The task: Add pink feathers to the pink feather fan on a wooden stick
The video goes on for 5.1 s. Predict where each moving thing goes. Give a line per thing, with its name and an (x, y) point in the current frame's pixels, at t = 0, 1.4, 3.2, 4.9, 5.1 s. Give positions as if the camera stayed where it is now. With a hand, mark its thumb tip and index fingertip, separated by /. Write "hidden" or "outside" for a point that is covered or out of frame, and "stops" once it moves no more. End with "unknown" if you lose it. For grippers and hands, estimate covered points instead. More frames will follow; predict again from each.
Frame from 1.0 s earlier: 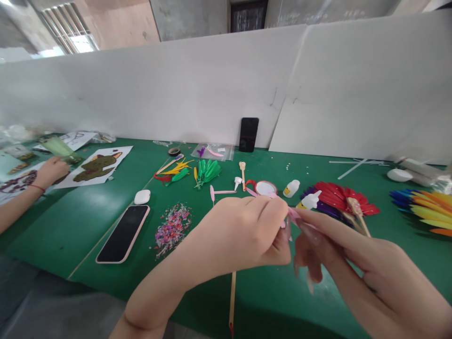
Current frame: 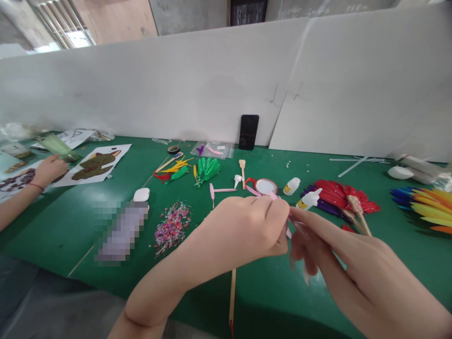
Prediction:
small pink feather: (288, 213) (289, 211) (240, 218) (219, 216) (219, 216)
left hand: (270, 219)/(266, 228) (260, 215)/(270, 221) (251, 212)/(251, 201) (224, 209)/(224, 201) (225, 211)/(225, 203)
right hand: (308, 236)/(279, 219) (312, 237)/(291, 240) (274, 254)/(263, 212) unknown

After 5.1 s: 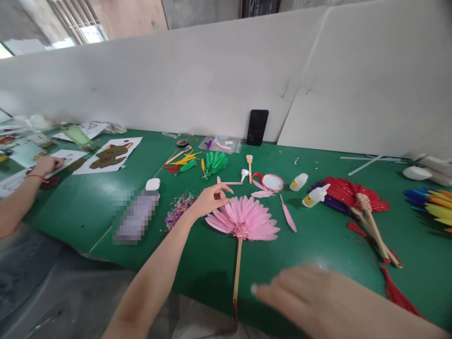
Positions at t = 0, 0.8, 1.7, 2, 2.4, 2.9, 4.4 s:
left hand: (231, 201)/(232, 194) (229, 208)/(231, 198) (223, 195)/(223, 196) (221, 192)/(222, 194) (225, 189)/(225, 186) (217, 182)/(216, 179) (213, 187)/(212, 183)
right hand: (273, 328)/(260, 301) (240, 260)/(236, 227) (245, 253)/(238, 228) (247, 246)/(241, 222) unknown

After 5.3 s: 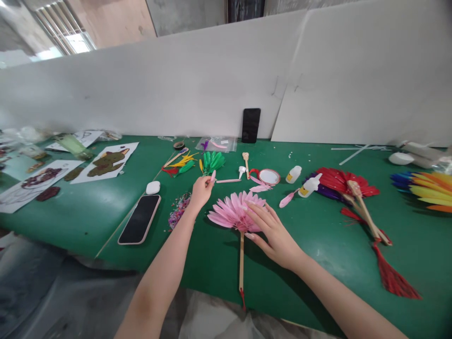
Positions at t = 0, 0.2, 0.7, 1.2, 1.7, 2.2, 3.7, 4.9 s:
small pink feather: (213, 177) (204, 171) (251, 203) (248, 203) (252, 204) (252, 214) (262, 227) (263, 225)
left hand: (214, 182)/(215, 181) (211, 173)/(211, 172) (257, 207)/(253, 207) (252, 200)/(245, 208) (249, 202)/(243, 208) (259, 217)/(253, 220) (264, 221)/(256, 229) (265, 221)/(253, 228)
right hand: (249, 234)/(243, 210) (256, 227)/(249, 213) (257, 224)/(255, 232) (253, 230)/(251, 231) (266, 215)/(266, 222) (269, 217)/(271, 224) (269, 233)/(272, 239) (268, 228)/(270, 232)

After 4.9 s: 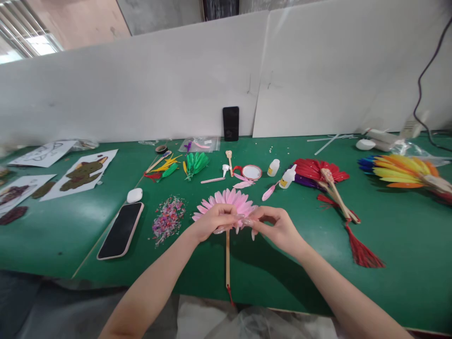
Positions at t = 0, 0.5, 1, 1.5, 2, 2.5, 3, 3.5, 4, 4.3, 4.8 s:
small pink feather: (242, 221) (241, 223) (239, 222) (241, 220) (251, 215) (205, 229) (222, 211) (235, 197) (239, 209) (225, 201) (214, 202)
left hand: (243, 217)/(234, 225) (242, 217)/(232, 224) (238, 212)/(228, 221) (237, 214)/(225, 220) (219, 192)/(212, 202) (160, 170)/(165, 178) (169, 174)/(170, 179) (200, 187)/(200, 177) (216, 198)/(216, 187) (225, 192)/(221, 196) (216, 192)/(209, 200)
right hand: (246, 224)/(249, 227) (245, 227)/(249, 233) (247, 225)/(253, 230) (255, 226)/(258, 231) (255, 208)/(253, 218) (200, 227)/(212, 244) (184, 229)/(182, 227) (246, 205)/(241, 199) (238, 211)/(234, 205) (236, 211)/(237, 218) (236, 216)/(229, 209)

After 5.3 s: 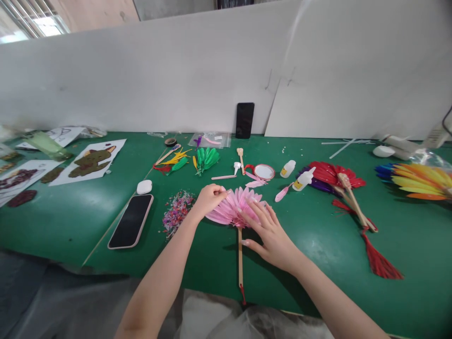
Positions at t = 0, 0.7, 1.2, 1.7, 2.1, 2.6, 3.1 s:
left hand: (231, 192)/(221, 201) (231, 195)/(223, 201) (226, 193)/(222, 198) (222, 185)/(219, 190) (217, 183)/(218, 190) (246, 179)/(241, 179) (252, 175)/(249, 172)
right hand: (242, 241)/(239, 212) (241, 242)/(237, 214) (241, 242)/(237, 214) (242, 242)/(236, 216) (252, 226)/(247, 208) (298, 197)/(286, 196) (307, 194)/(291, 195)

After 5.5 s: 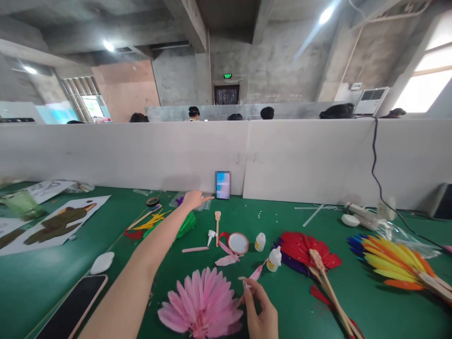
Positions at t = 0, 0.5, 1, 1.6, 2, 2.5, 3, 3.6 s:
left hand: (213, 198)/(201, 203) (219, 196)/(217, 193) (208, 173)/(207, 187) (190, 251)/(195, 268) (164, 246)/(173, 260) (173, 248)/(179, 265) (179, 251)/(183, 268) (190, 255)/(193, 271)

